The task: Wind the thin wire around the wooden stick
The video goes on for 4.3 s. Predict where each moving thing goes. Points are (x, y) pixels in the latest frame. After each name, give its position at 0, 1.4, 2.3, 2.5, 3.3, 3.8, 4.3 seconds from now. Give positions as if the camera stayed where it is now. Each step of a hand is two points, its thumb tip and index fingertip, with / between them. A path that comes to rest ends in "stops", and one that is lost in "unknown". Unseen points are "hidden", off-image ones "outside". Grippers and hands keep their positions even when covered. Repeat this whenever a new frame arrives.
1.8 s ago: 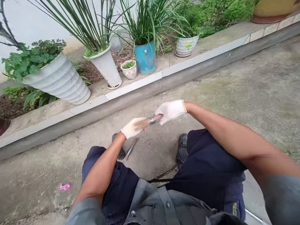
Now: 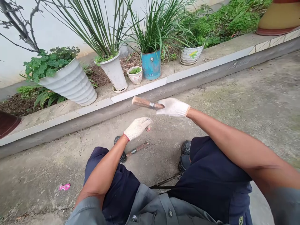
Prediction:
long wooden stick with wire coil: (157, 107) (171, 121) (166, 119) (161, 131) (162, 114) (162, 104) (162, 132)
short wooden stick spool with wire: (137, 149) hidden hidden hidden (161, 144) (162, 149) (159, 158)
thin metal wire: (151, 112) (155, 129) (152, 123) (152, 128) (152, 126) (152, 114) (152, 129)
left hand: (151, 121)/(150, 128) (149, 128)/(145, 132) (147, 124)/(144, 131) (148, 124)/(146, 129) (146, 122)/(146, 127) (152, 126)/(149, 132) (148, 124)/(146, 128)
right hand: (156, 113)/(161, 111) (170, 127)/(170, 124) (170, 124)/(167, 122) (168, 135)/(167, 131) unknown

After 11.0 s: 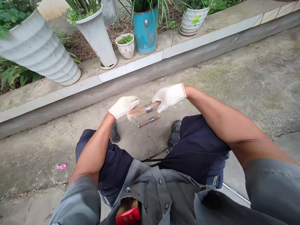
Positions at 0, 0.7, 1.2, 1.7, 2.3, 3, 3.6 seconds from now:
long wooden stick with wire coil: (154, 106) (158, 107) (159, 82) (152, 104) (159, 107) (166, 97) (158, 75)
short wooden stick spool with wire: (149, 121) (152, 131) (150, 134) (144, 139) (141, 139) (132, 130) (132, 130)
thin metal wire: (144, 106) (143, 105) (145, 94) (143, 106) (147, 108) (146, 100) (144, 85)
left hand: (139, 103)/(138, 107) (134, 97)/(134, 102) (141, 106)/(140, 111) (139, 103)/(136, 107) (140, 102)/(140, 106) (136, 97)/(137, 101) (141, 95)/(143, 99)
right hand: (158, 113)/(160, 108) (164, 111)/(164, 109) (160, 87)/(160, 85) (155, 112)/(157, 109) (165, 110)/(164, 108) (169, 101)/(168, 99) (162, 81)/(162, 77)

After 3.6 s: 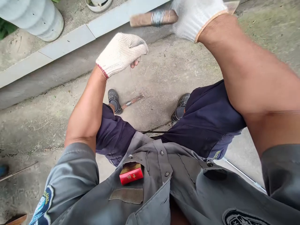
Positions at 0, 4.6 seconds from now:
long wooden stick with wire coil: (174, 16) (158, 55)
thin metal wire: (151, 34) (147, 58)
right hand: (180, 28)/(181, 21) (162, 67)/(166, 61)

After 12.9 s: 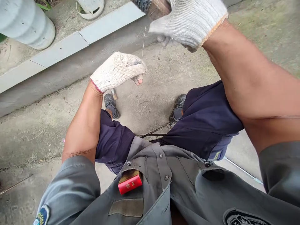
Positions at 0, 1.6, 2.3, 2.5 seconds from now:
long wooden stick with wire coil: (158, 7) hidden hidden (159, 62)
short wooden stick spool with wire: (114, 92) (114, 94) (120, 93) (120, 95)
thin metal wire: (143, 44) (146, 73) (147, 74) (146, 67)
left hand: (149, 71)/(144, 80) (139, 72)/(136, 80) (136, 71)/(137, 78) (137, 74)/(138, 77)

